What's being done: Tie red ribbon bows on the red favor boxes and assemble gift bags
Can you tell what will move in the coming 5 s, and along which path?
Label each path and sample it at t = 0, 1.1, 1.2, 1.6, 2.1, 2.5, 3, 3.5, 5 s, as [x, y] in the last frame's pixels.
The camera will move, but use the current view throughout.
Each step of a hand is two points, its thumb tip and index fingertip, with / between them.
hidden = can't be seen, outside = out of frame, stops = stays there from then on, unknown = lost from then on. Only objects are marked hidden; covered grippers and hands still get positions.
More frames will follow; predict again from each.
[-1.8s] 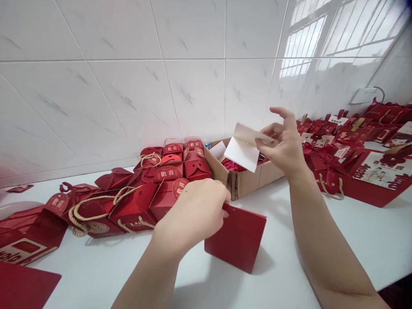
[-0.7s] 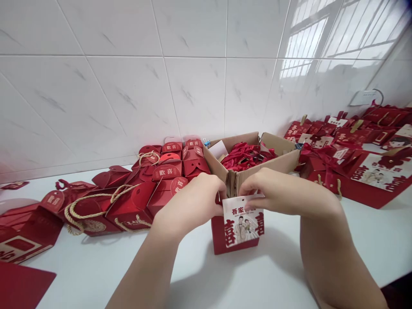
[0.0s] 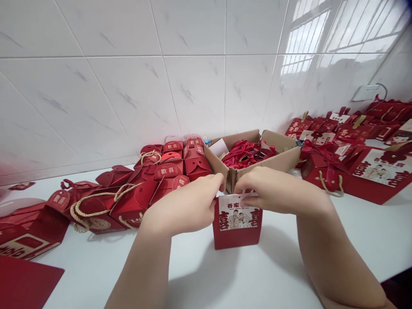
left hand: [216, 201]/[217, 202] [212, 203]/[218, 206] [211, 202]/[216, 206] [206, 203]/[213, 203] [207, 202]/[211, 204] [206, 203]/[210, 205] [207, 202]/[210, 204] [205, 202]/[211, 203] [224, 209]/[223, 210]
right hand: [249, 198]/[252, 202] [250, 199]/[255, 205] [250, 200]/[254, 205] [242, 202]/[248, 207] [244, 198]/[252, 207] [245, 197]/[250, 205] [241, 199]/[242, 206] [243, 201]/[247, 209] [241, 202]/[247, 205]

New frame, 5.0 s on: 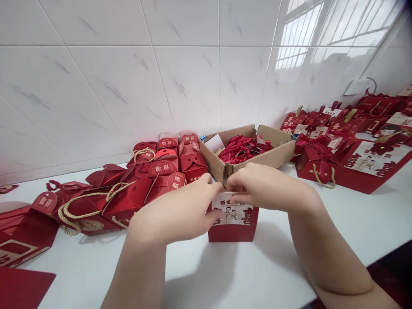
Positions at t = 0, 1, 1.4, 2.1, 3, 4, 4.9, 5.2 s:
red paper gift box: [233, 222] [229, 220] [232, 221] [241, 222] stops
white wedding couple card: [232, 210] [229, 209] [232, 211] [244, 214] [244, 213] stops
gold handle strap: hidden hidden hidden hidden hidden hidden [267, 128] [275, 133]
left hand: [220, 205]/[219, 206] [215, 196]/[223, 206] [222, 199]/[226, 207] [226, 203]/[230, 210] [228, 203]/[230, 210] [227, 201]/[231, 209] [228, 198]/[231, 207] [228, 198]/[231, 205]
right hand: [237, 197]/[243, 200] [234, 201]/[236, 202] [263, 162]/[257, 158] [264, 164]/[253, 153] [260, 157]/[254, 153] [251, 160]/[244, 157] [274, 120]/[278, 115] [284, 113]/[284, 104]

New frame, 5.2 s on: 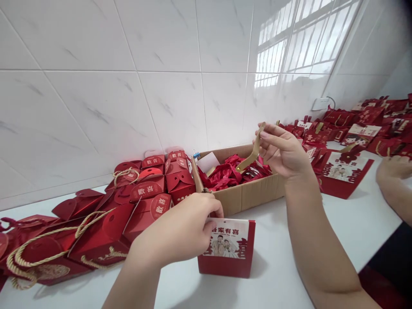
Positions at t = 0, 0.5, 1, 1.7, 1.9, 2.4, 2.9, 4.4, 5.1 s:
red paper gift box: [227, 251] [225, 241] stops
white wedding couple card: [227, 239] [223, 228] [221, 229] [221, 229] [221, 229] [221, 229] [221, 229] [221, 228] [224, 230]
gold handle strap: [255, 153] [251, 189] [259, 209] [248, 187] [265, 182] [302, 241] [305, 222] [317, 238] [264, 255]
left hand: [214, 223]/[218, 230] [207, 213]/[216, 213] [216, 220]/[222, 224] [220, 201]/[208, 223] [220, 200]/[209, 219] [212, 198]/[214, 210] [218, 191]/[205, 206] [214, 207]/[217, 201] [213, 213]/[215, 223]
right hand: [260, 135]/[259, 127] [267, 174]/[271, 169] [285, 203]/[290, 205] [270, 165]/[272, 160] [290, 177]/[282, 150] [236, 206]/[234, 207] [233, 204]/[230, 196] [255, 202]/[254, 214] [254, 224]/[259, 239]

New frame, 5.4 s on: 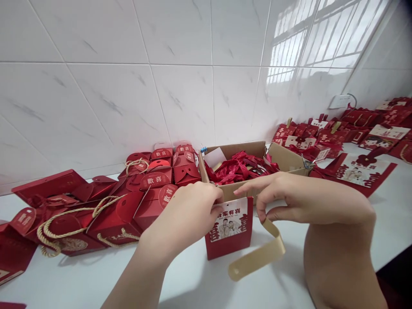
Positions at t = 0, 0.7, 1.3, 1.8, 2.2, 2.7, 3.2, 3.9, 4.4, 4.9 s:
red paper gift box: [229, 230] [229, 231] [228, 231] [227, 231] [225, 234] [228, 210] [225, 211] [234, 211] [234, 212] [217, 215]
white wedding couple card: [228, 220] [229, 220] [228, 221] [227, 221] [227, 219] [217, 194] [218, 197] [228, 204] [227, 205] [191, 213]
gold handle strap: [274, 249] [274, 256] [271, 256] [259, 241] [252, 226] [373, 120] [269, 153] [272, 185] [260, 182] [247, 214]
left hand: [216, 205]/[218, 214] [214, 203]/[220, 213] [215, 205]/[219, 215] [217, 206]/[217, 217] [213, 209]/[214, 220] [205, 181]/[198, 148] [208, 188]/[207, 162] [208, 200]/[233, 174] [208, 198]/[221, 156] unknown
right hand: [265, 218]/[265, 228] [266, 231]/[266, 236] [267, 232]/[265, 239] [262, 226]/[261, 235] [259, 221]/[262, 226] [263, 162]/[273, 155] [237, 179]/[238, 170] [249, 185]/[227, 179] [248, 182]/[230, 183] [239, 199]/[221, 199]

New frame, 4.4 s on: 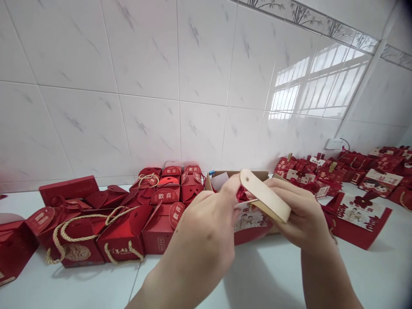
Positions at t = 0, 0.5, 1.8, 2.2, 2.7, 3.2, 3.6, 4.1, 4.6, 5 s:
red paper gift box: [251, 226] [236, 228] [227, 228] [225, 226] [229, 226] [247, 206] [236, 190] [237, 191] [237, 188] [240, 191]
white wedding couple card: [250, 216] [222, 220] [231, 235] [228, 228] [234, 235] [252, 216] [242, 197] stops
gold handle strap: [272, 203] [262, 228] [268, 222] [264, 222] [273, 231] [293, 266] [293, 271] [287, 264] [272, 243] [273, 243]
right hand: [262, 203]/[249, 202] [255, 216]/[243, 213] [257, 233]/[248, 232] [256, 230]/[246, 233] [257, 234]/[250, 233] [264, 229]/[266, 206] [265, 222]/[255, 215] [264, 223]/[253, 215] [258, 217]/[254, 209] [260, 220]/[258, 215]

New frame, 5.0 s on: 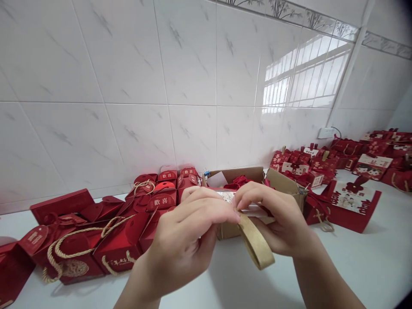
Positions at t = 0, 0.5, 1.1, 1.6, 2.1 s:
red paper gift box: [225, 192] [227, 193] [231, 222] [232, 237] [230, 231]
white wedding couple card: [228, 198] [230, 199] [227, 215] [229, 225] [231, 222]
gold handle strap: [256, 241] [257, 241] [250, 219] [262, 217] [255, 213]
left hand: [222, 219]/[244, 225] [223, 217]/[245, 222] [221, 216]/[236, 197] [222, 221]/[220, 208] [222, 221]/[213, 214]
right hand: [247, 218]/[242, 214] [249, 215]/[250, 217] [247, 212]/[244, 209] [242, 224]/[241, 212] [238, 219]/[243, 215]

